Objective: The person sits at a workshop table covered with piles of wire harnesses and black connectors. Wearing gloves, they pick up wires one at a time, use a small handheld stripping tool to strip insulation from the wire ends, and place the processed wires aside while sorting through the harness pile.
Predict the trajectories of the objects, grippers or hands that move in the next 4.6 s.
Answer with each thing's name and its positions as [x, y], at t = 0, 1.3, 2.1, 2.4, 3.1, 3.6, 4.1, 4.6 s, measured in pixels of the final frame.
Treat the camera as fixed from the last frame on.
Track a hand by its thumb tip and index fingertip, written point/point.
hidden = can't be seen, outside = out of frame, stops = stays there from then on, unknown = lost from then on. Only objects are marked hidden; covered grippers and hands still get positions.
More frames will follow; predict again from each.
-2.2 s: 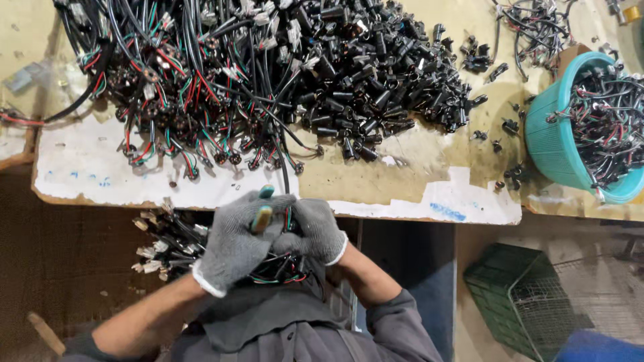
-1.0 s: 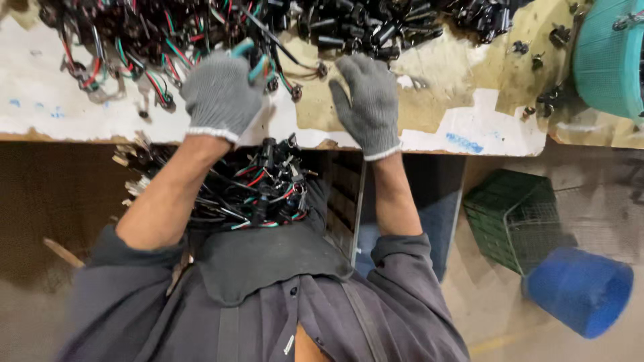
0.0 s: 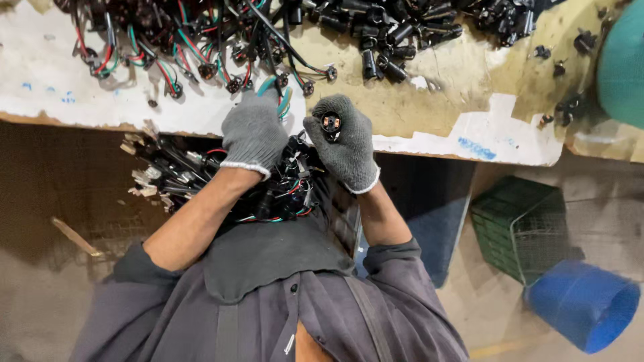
teal-handled pliers: [274, 98] [234, 125] [167, 135] [296, 206] [261, 128] [301, 200] [234, 24] outside
black wire harness: [270, 55] [272, 78] [268, 89] [260, 100] [290, 94] [267, 91] [334, 64] [234, 169]
black cylindrical socket: [330, 124] [317, 148] [286, 170] [295, 168] [317, 160] [343, 145] [372, 127] [283, 152]
left hand: [287, 113]/[274, 98] [275, 144]/[279, 119] [229, 145]/[239, 135] [321, 183]/[320, 171] [289, 149]/[277, 138] [322, 224]/[312, 199] [262, 38]/[237, 42] outside
right hand: [306, 121]/[320, 114] [290, 160]/[308, 135] [271, 185]/[273, 159] [280, 162]/[277, 142] [290, 174]/[304, 147] [276, 165]/[272, 133] [355, 128]/[349, 126] [290, 210]/[270, 194]

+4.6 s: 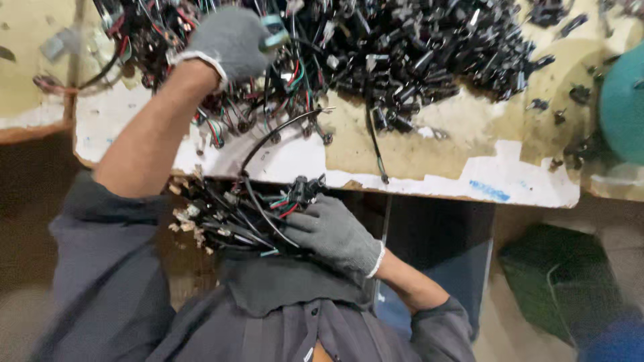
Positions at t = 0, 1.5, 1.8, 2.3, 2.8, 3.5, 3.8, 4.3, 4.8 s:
teal-handled pliers: [272, 33] [287, 146] [297, 151] [261, 152] [273, 145] [290, 165] [261, 191] [292, 120] [284, 142]
black wire harness: hidden [310, 111] [322, 105] [303, 141] [299, 111] [328, 147] [298, 146] hidden hidden
black cylindrical socket: hidden hidden [401, 117] [417, 108] [328, 181] [319, 182] hidden hidden hidden
left hand: [282, 53]/[264, 52] [302, 148]/[290, 150] [300, 156]/[300, 145] [277, 167]/[274, 159] [268, 157]/[273, 145] [306, 182]/[316, 166] [288, 200]/[289, 210] [308, 121]/[303, 120] [306, 157]/[300, 152]
right hand: [309, 248]/[292, 232] [391, 110]/[401, 101] [388, 119]/[408, 101] [423, 104]/[428, 97] [327, 181]/[329, 182] [294, 200]/[302, 180] [294, 225]/[286, 174] [348, 152]/[367, 140] [357, 94]/[356, 101]

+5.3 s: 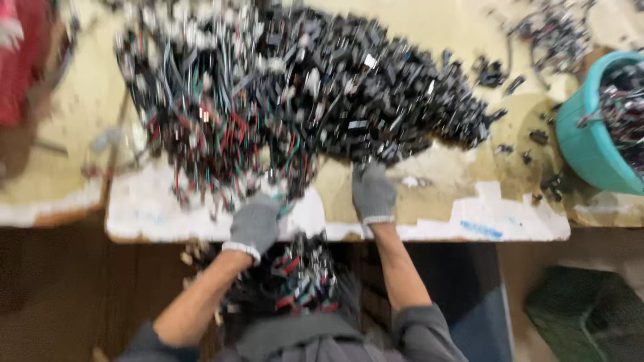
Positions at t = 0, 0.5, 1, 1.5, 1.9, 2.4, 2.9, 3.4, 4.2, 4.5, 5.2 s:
teal-handled pliers: [281, 205] [248, 189] [263, 215] [213, 196] [308, 263] [294, 199] [290, 206] [260, 204] [266, 205] [265, 203] [247, 224]
black wire harness: [300, 179] [316, 179] [308, 213] [324, 205] [249, 211] hidden hidden hidden hidden hidden hidden
black cylindrical socket: [362, 166] [381, 187] [315, 236] [319, 236] hidden hidden hidden hidden hidden hidden hidden
black wire harness: hidden hidden hidden hidden hidden hidden hidden [275, 194] [274, 185] [294, 187] [295, 207]
black cylindrical socket: hidden hidden hidden hidden hidden hidden [352, 176] [389, 159] [307, 194] [315, 229] [305, 255]
left hand: [276, 212]/[279, 205] [276, 199]/[280, 185] [294, 229]/[297, 210] [264, 207]/[266, 219] [327, 277]/[327, 259] [301, 198]/[296, 195] [290, 210]/[284, 210] [275, 217]/[269, 212] [272, 209]/[271, 201] [289, 224]/[295, 209] [258, 219]/[280, 240]
right hand: [352, 164]/[368, 164] [394, 177]/[382, 167] [300, 257]/[311, 227] [291, 245]/[307, 233] [297, 293]/[294, 268] [361, 173]/[369, 153] [351, 183]/[355, 173] [370, 158]/[370, 155] [289, 203]/[297, 192] [296, 245]/[301, 220] [301, 267]/[299, 243]

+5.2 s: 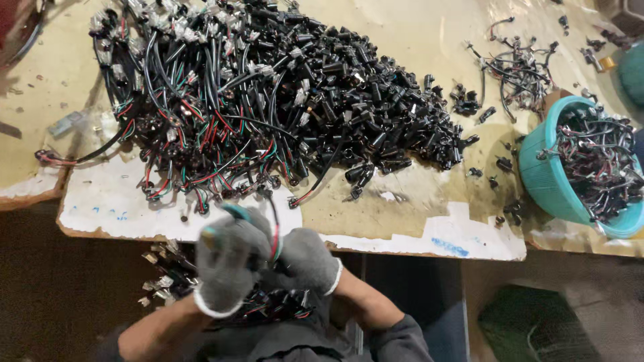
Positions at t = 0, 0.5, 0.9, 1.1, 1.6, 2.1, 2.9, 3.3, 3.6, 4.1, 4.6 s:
teal-handled pliers: [225, 229] [262, 188] [301, 202] [285, 206] [277, 204] [223, 194] [268, 219] [242, 241] [250, 216] [267, 166] [254, 218]
black wire harness: [275, 214] [233, 306] hidden hidden hidden hidden hidden hidden hidden hidden hidden
black wire harness: [328, 166] [328, 166] [328, 166] [321, 171] [306, 183] [288, 178] [302, 192] [292, 201] [202, 229] hidden hidden
black cylindrical socket: hidden hidden hidden hidden [337, 177] [312, 189] [298, 238] hidden hidden hidden hidden
left hand: [238, 224]/[258, 248] [278, 194]/[271, 185] [299, 201]/[295, 199] [288, 212]/[283, 209] [288, 220]/[282, 206] [251, 200]/[257, 184] [288, 231]/[292, 211] [265, 243]/[270, 249] [278, 223]/[280, 211] [277, 167]/[262, 173] [266, 223]/[262, 215]
right hand: [273, 276]/[274, 251] [279, 334]/[275, 302] [338, 190]/[342, 179] [314, 174]/[315, 164] [334, 175]/[340, 161] [305, 196]/[314, 183] [277, 259]/[282, 219] [278, 270]/[286, 259] [287, 315]/[271, 284] [313, 183]/[328, 171] [337, 192]/[349, 187]

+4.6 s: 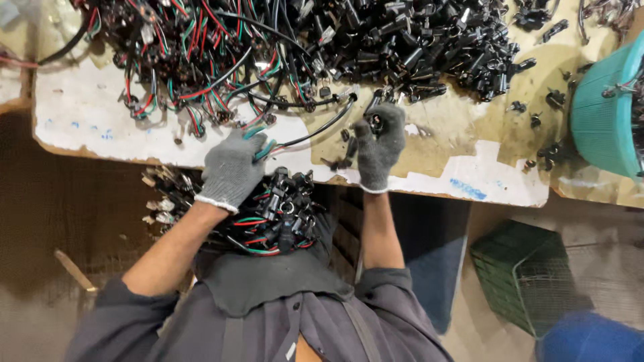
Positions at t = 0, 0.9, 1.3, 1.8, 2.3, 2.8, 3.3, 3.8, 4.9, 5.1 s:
teal-handled pliers: [258, 142] [257, 126] [274, 148] [257, 186] [261, 106] [252, 120] [252, 127] [230, 121] [311, 215] [243, 73]
black wire harness: [320, 129] [312, 118] [309, 124] [266, 124] hidden hidden hidden hidden hidden hidden
black cylindrical socket: [376, 123] [351, 118] [308, 177] hidden hidden hidden hidden hidden hidden hidden
black wire harness: hidden hidden hidden hidden hidden hidden [266, 113] [282, 108] [270, 131] [328, 113]
black cylindrical socket: hidden hidden hidden hidden hidden [378, 103] [398, 137] [313, 159] [349, 134] [356, 128]
left hand: [271, 149]/[267, 138] [276, 144]/[285, 121] [301, 168]/[307, 144] [293, 200]/[280, 198] [262, 103]/[255, 103] [261, 123]/[252, 120] [252, 135]/[255, 129] [266, 144]/[269, 128] [324, 241]/[325, 227] [273, 89]/[256, 100]
right hand: [356, 118]/[371, 113] [329, 113]/[349, 117] [282, 194]/[290, 157] [285, 204]/[279, 185] [341, 124]/[365, 112] [367, 103]/[391, 96] [388, 135]/[382, 126] [285, 168]/[307, 153] [291, 183]/[288, 168] [356, 124]/[348, 119]

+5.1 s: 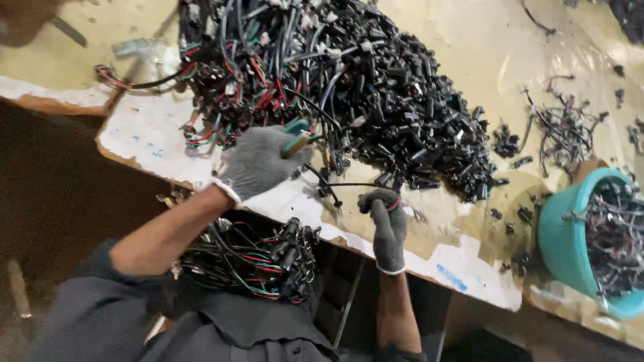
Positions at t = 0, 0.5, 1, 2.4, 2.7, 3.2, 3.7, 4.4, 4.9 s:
teal-handled pliers: [295, 139] [311, 159] [266, 177] [297, 188] [307, 204] [317, 267] [300, 162] [322, 165] [315, 168]
black wire harness: [350, 185] [238, 270] hidden hidden hidden hidden hidden hidden hidden
black cylindrical socket: [370, 202] [292, 257] hidden hidden hidden hidden hidden hidden hidden
black wire harness: hidden hidden [283, 157] [326, 200] [325, 187] [263, 210] hidden hidden hidden
black cylindrical socket: hidden hidden [329, 173] [324, 229] [318, 230] hidden hidden hidden hidden
black wire harness: hidden hidden hidden [353, 174] [353, 174] [353, 174] [353, 174] [366, 173] [364, 182]
black cylindrical socket: hidden hidden hidden hidden hidden hidden hidden [385, 184] [409, 204]
left hand: [314, 155]/[297, 160] [320, 171]/[302, 163] [286, 188]/[272, 181] [312, 216]/[323, 203] [319, 219]/[327, 208] [336, 276]/[332, 268] [295, 162]/[289, 160] [315, 168]/[317, 153] [333, 172]/[322, 168]
right hand: [371, 198]/[365, 193] [288, 295]/[283, 277] [317, 174]/[332, 164] [297, 233]/[314, 206] [295, 236]/[303, 216] [287, 266]/[283, 246] [365, 189]/[380, 180] [382, 179]/[386, 165] [431, 201]/[408, 192]

